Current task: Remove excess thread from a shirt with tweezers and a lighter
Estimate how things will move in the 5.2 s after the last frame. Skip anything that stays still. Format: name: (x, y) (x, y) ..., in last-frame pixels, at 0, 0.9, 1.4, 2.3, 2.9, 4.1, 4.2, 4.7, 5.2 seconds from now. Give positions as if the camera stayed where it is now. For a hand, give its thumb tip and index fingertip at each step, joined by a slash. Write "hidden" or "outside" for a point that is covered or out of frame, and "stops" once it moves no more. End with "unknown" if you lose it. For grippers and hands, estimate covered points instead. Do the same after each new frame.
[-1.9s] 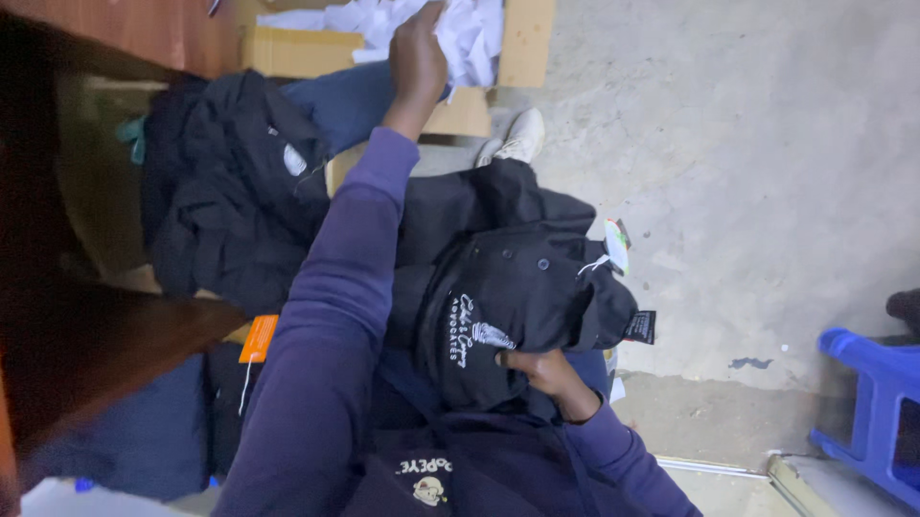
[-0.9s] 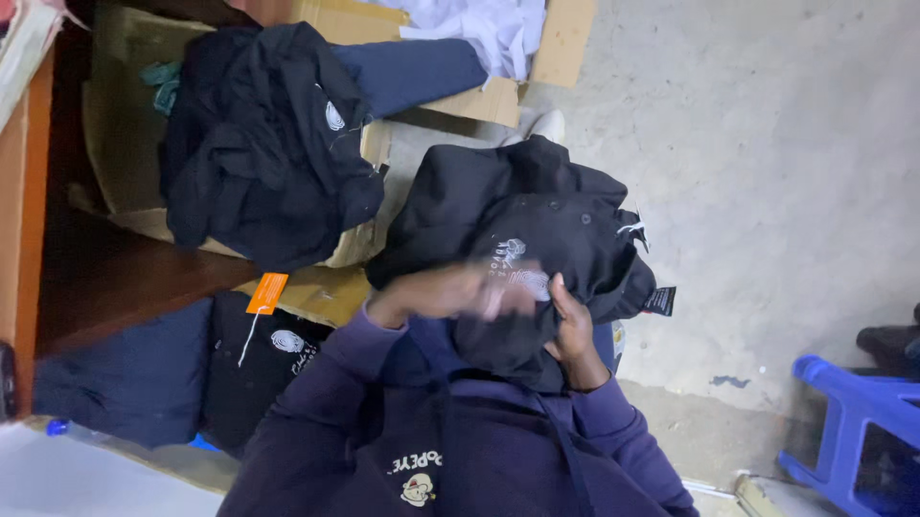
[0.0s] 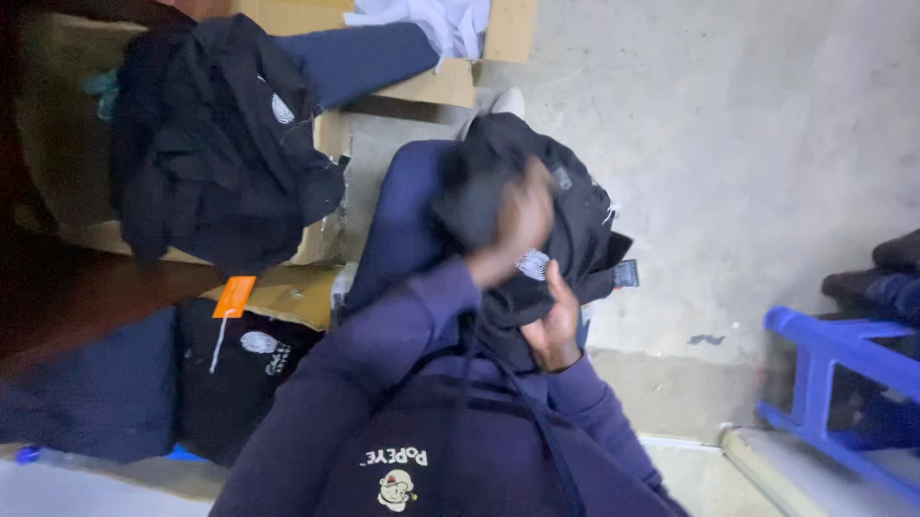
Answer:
black polo shirt with white logo: (529, 230) (534, 217) (506, 216) (488, 226) (482, 228) (489, 225) stops
purple lighter: hidden hidden outside outside (410, 265) (453, 281) (448, 278) (458, 269) (458, 260)
pink-handled metal tweezers: hidden (558, 258) (359, 266) outside hidden hidden hidden hidden hidden
left hand: (542, 178)/(540, 155) (567, 264)/(564, 255) (360, 158)/(367, 158) outside (417, 281)/(423, 259) (461, 263)/(464, 306) (459, 261)/(461, 300) (463, 265)/(460, 297) (463, 242)/(469, 273)
right hand: (554, 269)/(524, 259) (556, 268)/(541, 260) (558, 286)/(542, 271) (534, 286)/(520, 274) (537, 299)/(514, 276) (540, 297)/(514, 274) (537, 300)/(511, 276) (535, 296)/(512, 270) (529, 324)/(520, 294)

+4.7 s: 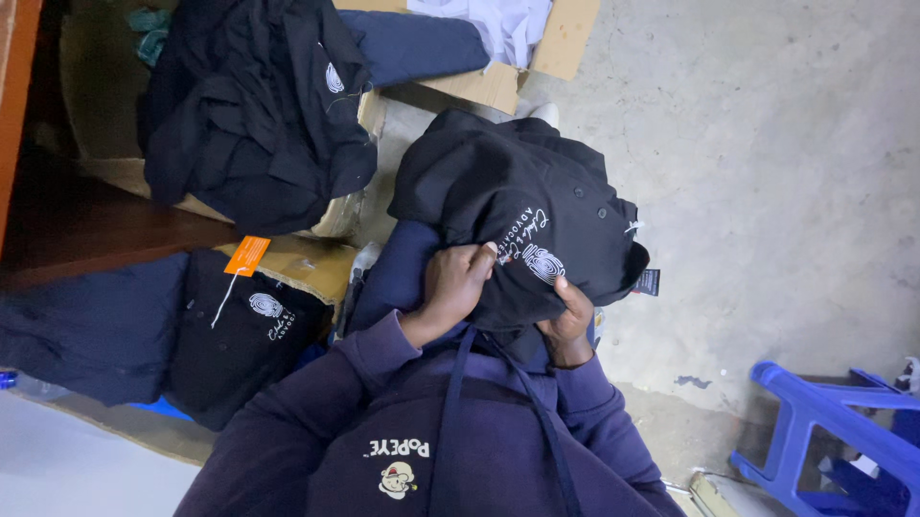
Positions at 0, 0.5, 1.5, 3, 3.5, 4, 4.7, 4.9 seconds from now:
black polo shirt with white logo: (517, 218) (519, 217) (518, 219) (528, 220) (531, 228) (540, 237) (495, 235) (492, 236)
purple lighter: (493, 256) (497, 246) hidden (528, 270) (491, 188) (451, 205) outside outside
left hand: (496, 253)/(487, 285) (503, 230)/(501, 262) (524, 268)/(504, 297) (531, 271)/(515, 293) (507, 219)/(522, 201) (455, 232)/(457, 194) outside outside
right hand: (556, 295)/(537, 266) (546, 322)/(540, 292) (537, 312)/(538, 281) (543, 315)/(540, 263) (538, 308)/(527, 275) (602, 298)/(607, 293) (476, 276)/(495, 289) (482, 270)/(494, 284)

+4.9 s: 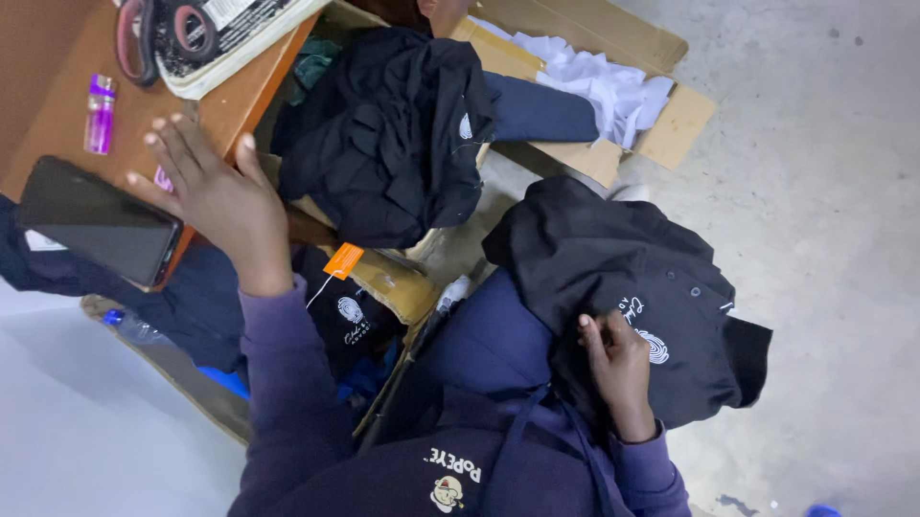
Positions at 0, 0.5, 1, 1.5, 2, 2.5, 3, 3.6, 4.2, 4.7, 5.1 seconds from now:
black polo shirt with white logo: (625, 302) (628, 290) (686, 263) stops
black polo shirt with white logo: (391, 138) (403, 137) (457, 185) (536, 304) (537, 288) (561, 297) (560, 313) (565, 294) stops
pink-handled metal tweezers: (168, 169) (311, 207) (441, 242) (601, 336) hidden hidden hidden (644, 292) (626, 311) stops
left hand: (244, 140)/(180, 121) (469, 150)/(436, 134) (479, 249)/(475, 257) (612, 365)/(640, 305) (587, 356)/(587, 331) (565, 294)/(571, 259) (587, 325)/(580, 320) (616, 317)/(629, 274) (608, 329)/(622, 306) stops
right hand: (586, 328)/(594, 344) (579, 324)/(586, 339) (609, 349)/(562, 312) (655, 361)/(661, 347) (685, 356)/(625, 358) (658, 386)/(653, 368) (642, 375)/(652, 361) (636, 331)/(642, 334) (650, 333)/(658, 328) stops

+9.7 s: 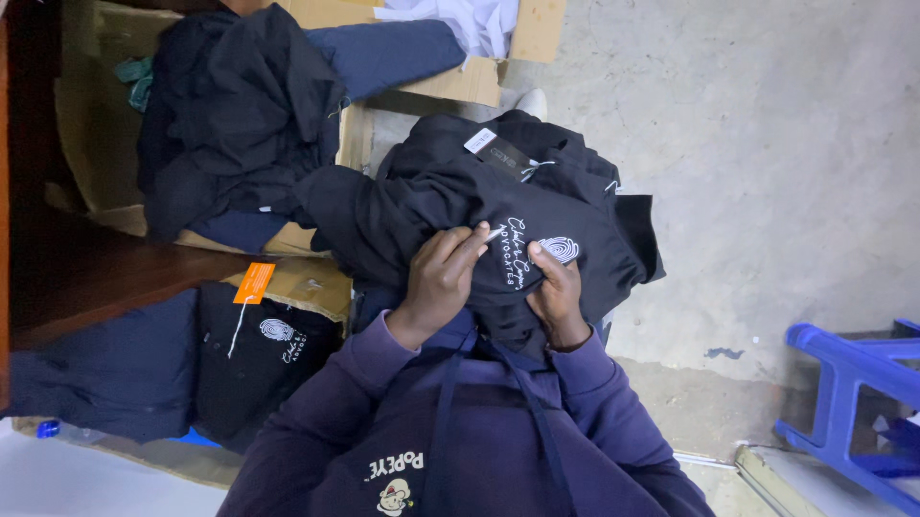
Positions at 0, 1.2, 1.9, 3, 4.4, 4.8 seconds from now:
pink-handled metal tweezers: (490, 236) (494, 244) (497, 246) (496, 240) (500, 256) (500, 256)
left hand: (486, 253)/(492, 233) (488, 262)/(497, 248) (492, 262)/(500, 251) (492, 252)/(500, 242) (497, 275)/(499, 260) (494, 270)/(502, 265)

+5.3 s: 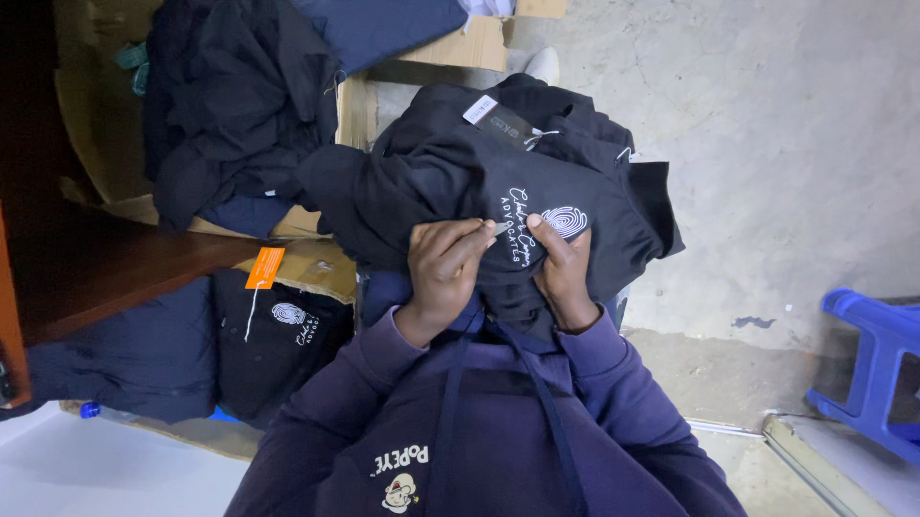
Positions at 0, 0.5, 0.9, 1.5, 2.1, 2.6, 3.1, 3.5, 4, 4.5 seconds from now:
pink-handled metal tweezers: (497, 228) (498, 243) (499, 242) (501, 243) (503, 237) (503, 237) (504, 258) (505, 255) stops
left hand: (491, 244)/(497, 236) (496, 260)/(498, 247) (495, 260)/(497, 245) (501, 261)/(503, 246) (494, 252)/(501, 245) (496, 254)/(500, 245) (507, 276)/(505, 260) (507, 275)/(506, 256) (503, 270)/(504, 260) (501, 267)/(505, 258)

